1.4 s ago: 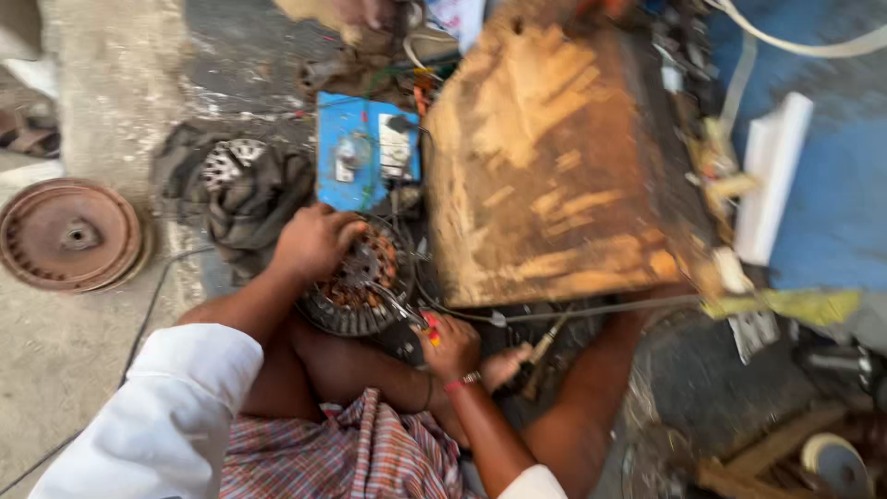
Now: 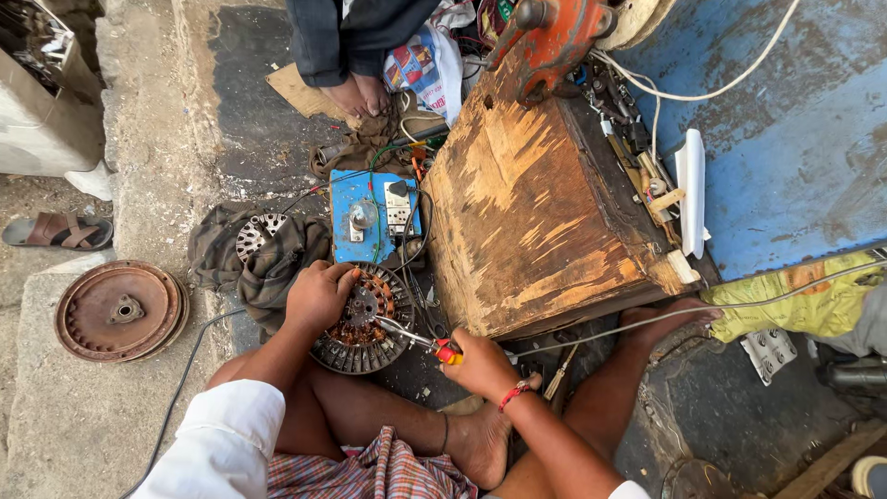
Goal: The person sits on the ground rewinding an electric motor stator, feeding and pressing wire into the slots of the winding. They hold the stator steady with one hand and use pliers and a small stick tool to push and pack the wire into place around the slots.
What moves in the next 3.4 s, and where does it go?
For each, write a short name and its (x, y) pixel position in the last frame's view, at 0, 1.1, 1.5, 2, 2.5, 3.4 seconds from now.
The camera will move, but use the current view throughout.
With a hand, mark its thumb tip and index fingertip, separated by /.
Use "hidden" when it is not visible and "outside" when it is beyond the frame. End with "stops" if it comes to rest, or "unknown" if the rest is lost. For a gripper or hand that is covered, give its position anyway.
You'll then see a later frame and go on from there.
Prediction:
right hand: (443, 368)/(461, 350) (457, 384)/(458, 371) (452, 367)/(463, 356) (436, 368)/(464, 362) (431, 364)/(469, 344) (429, 366)/(439, 359)

